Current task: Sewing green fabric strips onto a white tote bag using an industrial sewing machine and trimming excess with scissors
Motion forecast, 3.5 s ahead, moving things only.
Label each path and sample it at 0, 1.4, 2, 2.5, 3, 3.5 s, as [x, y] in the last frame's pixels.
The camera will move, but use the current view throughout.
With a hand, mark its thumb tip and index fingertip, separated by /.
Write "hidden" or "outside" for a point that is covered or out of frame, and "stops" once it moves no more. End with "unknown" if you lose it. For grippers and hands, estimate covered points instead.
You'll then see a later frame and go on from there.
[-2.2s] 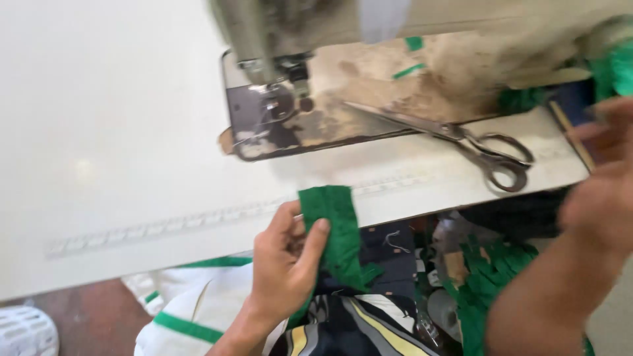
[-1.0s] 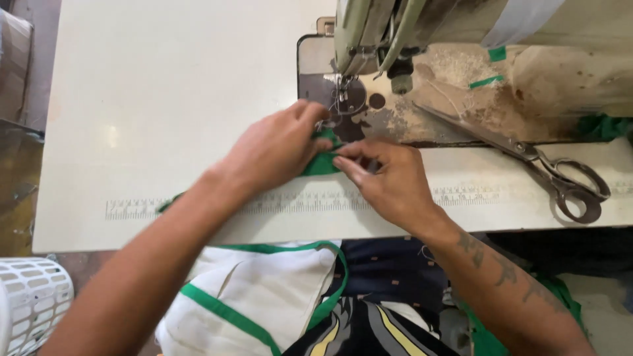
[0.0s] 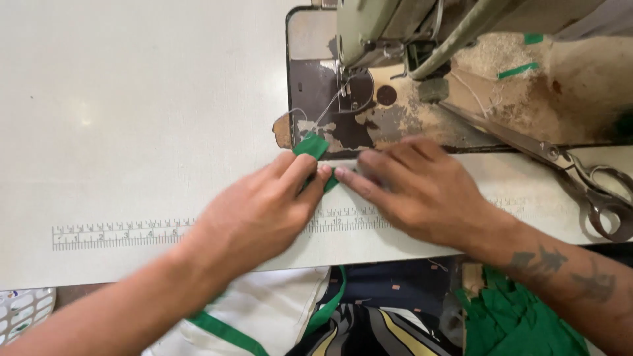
green fabric strip: [282, 183] [330, 202] [352, 191] [350, 190] [349, 192] [359, 185]
left hand: [311, 189]/[324, 165] [310, 143]/[327, 108] [325, 118]/[321, 121] [319, 111]/[318, 95] [341, 162]/[341, 124] [342, 148]/[339, 109]
right hand: [364, 178]/[340, 166] [357, 137]/[360, 103] [360, 160]/[352, 118] [350, 153]/[345, 105] [350, 149]/[356, 98] [351, 144]/[350, 93]

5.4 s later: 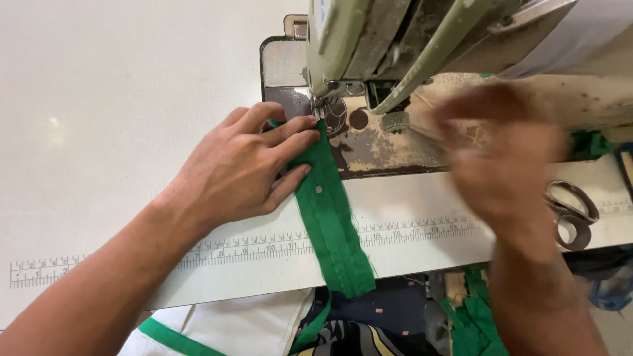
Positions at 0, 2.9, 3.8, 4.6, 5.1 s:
green fabric strip: [324, 210] [313, 263] [338, 254] [277, 246] [98, 219]
large metal scissors: [534, 181] [514, 171] [409, 289] [457, 245] [486, 140]
left hand: [309, 174]/[315, 134] [321, 284]/[287, 230] [352, 260]/[312, 217] [248, 252]/[282, 202] [215, 200]/[220, 165]
right hand: [447, 121]/[444, 108] [551, 211]/[555, 188] outside/[447, 302] [472, 312]/[468, 239] [430, 183]/[433, 148]

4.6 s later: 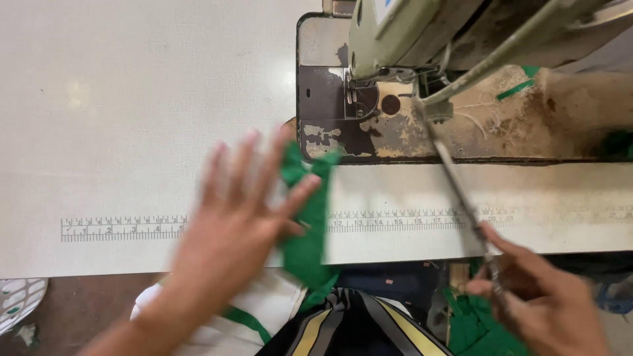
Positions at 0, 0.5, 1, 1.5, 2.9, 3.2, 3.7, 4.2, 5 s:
green fabric strip: [305, 220] [142, 182] [224, 128] [291, 125] [300, 132] [300, 131] [302, 133] [306, 132] [307, 132]
large metal scissors: [477, 232] [518, 125] [528, 136] stops
left hand: [276, 223]/[312, 178] [248, 171]/[255, 138] [287, 213]/[325, 191] [288, 204]/[325, 194] [329, 220]/[319, 220] [316, 219]/[322, 212] [299, 215]/[315, 195] [331, 217]/[326, 190] [333, 223]/[327, 194]
right hand: [485, 296]/[488, 227] [460, 169]/[466, 134] [381, 108]/[395, 106] [322, 272]/[340, 228] [342, 258]/[339, 237] [339, 254]/[337, 228] [333, 261]/[336, 230] [331, 264]/[336, 233] [338, 272]/[353, 228]

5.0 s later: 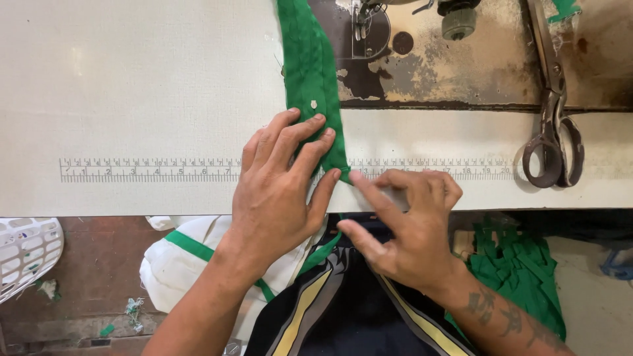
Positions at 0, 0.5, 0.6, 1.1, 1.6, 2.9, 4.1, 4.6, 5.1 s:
green fabric strip: [311, 67] [312, 66] [312, 67] [308, 63] outside outside outside outside outside
left hand: [336, 168]/[331, 136] [334, 167]/[332, 137] [334, 166]/[332, 138] [329, 165]/[334, 123] [341, 105]/[338, 48] [351, 17]/outside [357, 77]/[353, 30] [358, 75]/[353, 25] [349, 67]/[349, 32]
right hand: [341, 221]/[357, 175] [344, 218]/[353, 188] [346, 215]/[357, 182] [332, 213]/[342, 177] [330, 172]/[347, 111] [332, 119]/[365, 37] [427, 15]/outside outside/[393, 14] [512, 33]/[512, 36]

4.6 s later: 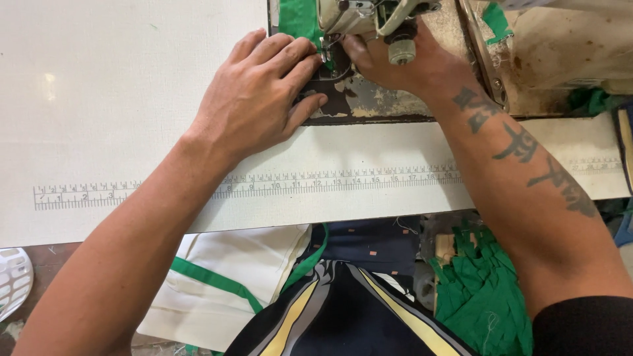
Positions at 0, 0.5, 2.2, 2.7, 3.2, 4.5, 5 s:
green fabric strip: [299, 18] [297, 11] outside outside [106, 10] [119, 206] [118, 207]
large metal scissors: [497, 91] [497, 91] [497, 91] [497, 91] [497, 91] [338, 234] [308, 233]
left hand: [327, 98]/[319, 55] [318, 92]/[316, 61] [320, 29]/outside outside [220, 79]/[167, 26] [218, 136]/[216, 133] [216, 142]/[217, 144]
right hand: [416, 15]/[356, 43] [455, 60]/[455, 61] unknown

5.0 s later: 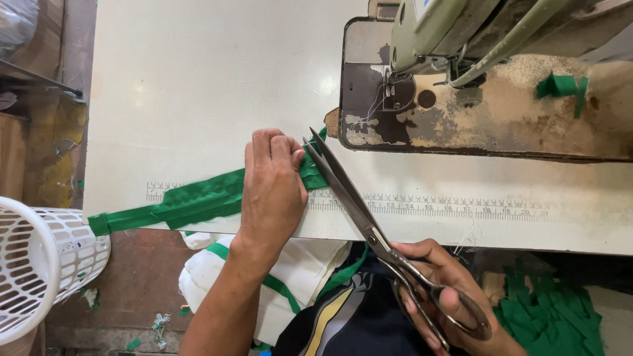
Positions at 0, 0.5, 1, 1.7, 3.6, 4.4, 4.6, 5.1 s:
green fabric strip: [216, 198] [215, 198] [215, 196] [262, 186] [231, 156] [276, 196] [274, 192] [257, 190]
large metal scissors: [376, 238] [376, 234] [408, 236] [574, 124] hidden [427, 274] [396, 254] [387, 244]
left hand: [295, 152]/[295, 154] [308, 152]/[304, 152] [314, 165]/[308, 156] [359, 238]/[362, 210] [276, 184]/[236, 135] [352, 241]/[241, 172] [355, 242]/[240, 171] [298, 211]/[211, 151]
right hand: [444, 284]/[392, 250] [443, 281]/[389, 245] [435, 307]/[433, 251] [413, 131]/[400, 90] unknown

